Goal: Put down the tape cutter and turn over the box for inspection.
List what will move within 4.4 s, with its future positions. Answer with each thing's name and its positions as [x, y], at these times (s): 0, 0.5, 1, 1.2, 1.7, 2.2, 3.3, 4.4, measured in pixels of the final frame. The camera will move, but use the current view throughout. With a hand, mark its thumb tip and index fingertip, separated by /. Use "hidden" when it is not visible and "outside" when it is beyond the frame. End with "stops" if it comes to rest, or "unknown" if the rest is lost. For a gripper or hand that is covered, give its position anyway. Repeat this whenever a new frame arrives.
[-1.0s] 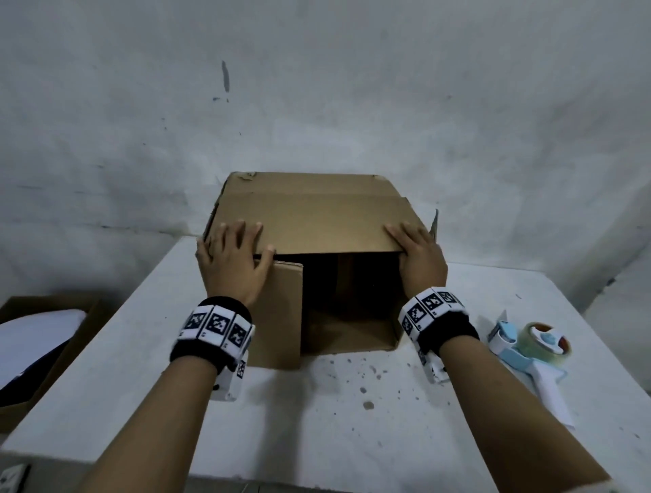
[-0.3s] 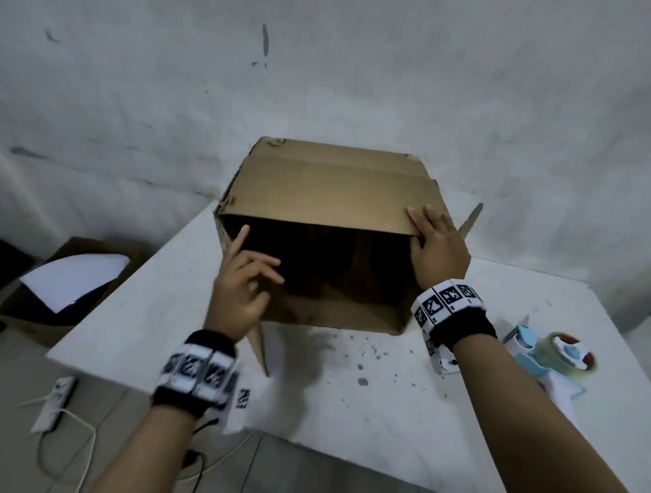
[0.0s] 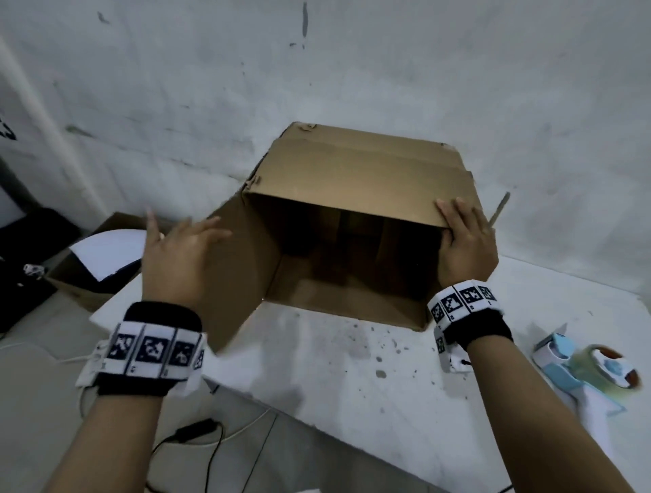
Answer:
brown cardboard box: [351, 224] [355, 214] [354, 209] [357, 216] [356, 196] [352, 214] [394, 312] [417, 222]
left hand: [201, 255]/[228, 238] [253, 210]/[244, 201] [256, 228]/[248, 216] [261, 245]/[255, 229] [243, 218]/[234, 204] [242, 256]/[240, 251] [283, 308]/[253, 273] [349, 233]/[317, 186]
right hand: [451, 228]/[442, 200] [463, 232]/[448, 202] [453, 256]/[472, 240] [435, 275]/[444, 274] [464, 264]/[470, 266] [454, 252]/[472, 243] [545, 377]/[562, 384] [489, 266]/[545, 251]

